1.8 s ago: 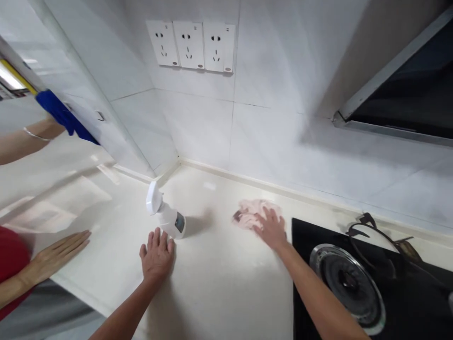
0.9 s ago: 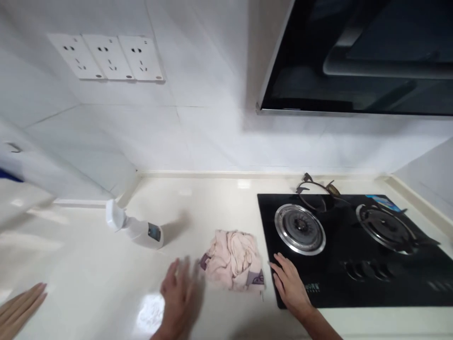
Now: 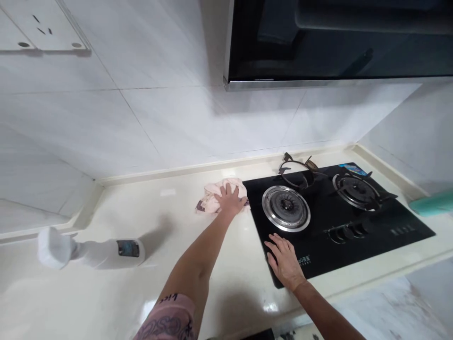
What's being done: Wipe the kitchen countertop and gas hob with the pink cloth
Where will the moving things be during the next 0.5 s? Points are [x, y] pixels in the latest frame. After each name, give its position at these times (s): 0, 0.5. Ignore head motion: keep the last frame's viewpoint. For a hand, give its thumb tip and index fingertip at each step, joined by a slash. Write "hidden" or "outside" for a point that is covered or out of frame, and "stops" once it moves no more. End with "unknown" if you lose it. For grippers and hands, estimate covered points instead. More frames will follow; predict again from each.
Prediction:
pink cloth: [222, 196] [244, 275]
left hand: [245, 198]/[237, 189] [259, 310]/[261, 286]

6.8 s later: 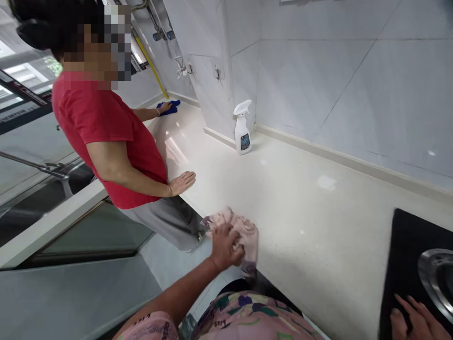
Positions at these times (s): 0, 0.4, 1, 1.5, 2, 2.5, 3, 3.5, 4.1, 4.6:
pink cloth: [234, 236] [256, 255] [262, 257] [274, 267] [277, 227] [274, 253] [258, 204] [323, 190] [287, 250] [303, 218]
left hand: [240, 247]/[238, 238] [260, 268]/[255, 257] [272, 268]/[267, 260] [277, 281]/[275, 270] [298, 240]/[293, 223] [279, 261]/[280, 240] [268, 203]/[258, 191] [346, 199]/[334, 183] [288, 259]/[294, 240] [317, 232]/[312, 210]

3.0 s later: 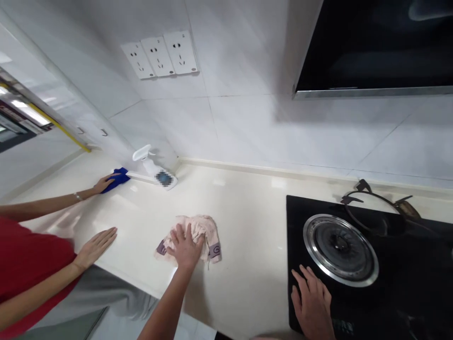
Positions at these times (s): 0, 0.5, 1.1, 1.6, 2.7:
pink cloth: [191, 239] [243, 202] [221, 277] [231, 236] [298, 204]
left hand: [200, 234]/[190, 225] [258, 204]/[250, 193] [226, 286]/[226, 262] [245, 244]/[238, 225] [210, 252]/[206, 241]
right hand: [295, 287]/[291, 273] [295, 287]/[289, 271] [296, 287]/[291, 271] [297, 285]/[289, 269] [291, 198]/[294, 198]

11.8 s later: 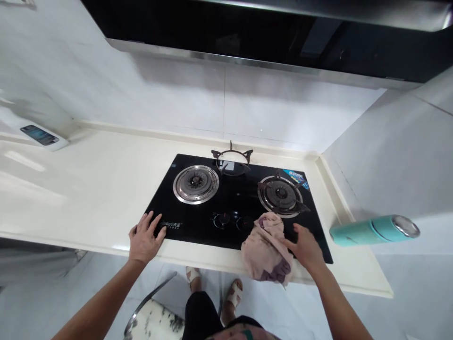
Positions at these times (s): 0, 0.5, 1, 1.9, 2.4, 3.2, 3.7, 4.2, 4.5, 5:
pink cloth: [267, 248] [248, 244] [290, 248] [259, 225] [208, 251] [308, 272] [285, 272] [259, 272] [194, 263] [169, 244]
left hand: [163, 225]/[161, 214] [162, 224]/[160, 213] [162, 224]/[160, 213] [164, 225]/[162, 214] [164, 226]/[163, 215] [162, 224]/[161, 210] [163, 223]/[161, 206] [164, 226]/[162, 214] [165, 228]/[164, 217] [143, 246]/[147, 234]
right hand: [278, 235]/[285, 226] [237, 263]/[240, 234] [291, 237]/[292, 227] [258, 220]/[254, 209] [204, 280]/[197, 264] [318, 269]/[321, 255] unknown

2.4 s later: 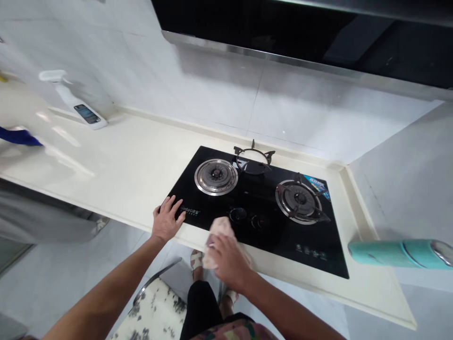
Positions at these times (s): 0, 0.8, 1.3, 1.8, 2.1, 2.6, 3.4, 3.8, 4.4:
pink cloth: [221, 242] [320, 283] [295, 277] [269, 272] [208, 250] [189, 228] [169, 208] [185, 176] [211, 211]
left hand: [183, 211]/[182, 201] [182, 208]/[181, 196] [183, 208]/[183, 192] [183, 211]/[182, 200] [184, 213]/[183, 203] [167, 224]/[171, 214] [179, 213]/[181, 201] [192, 177]/[193, 169] [212, 228]/[224, 216]
right hand: [215, 268]/[210, 251] [331, 282]/[335, 269] unknown

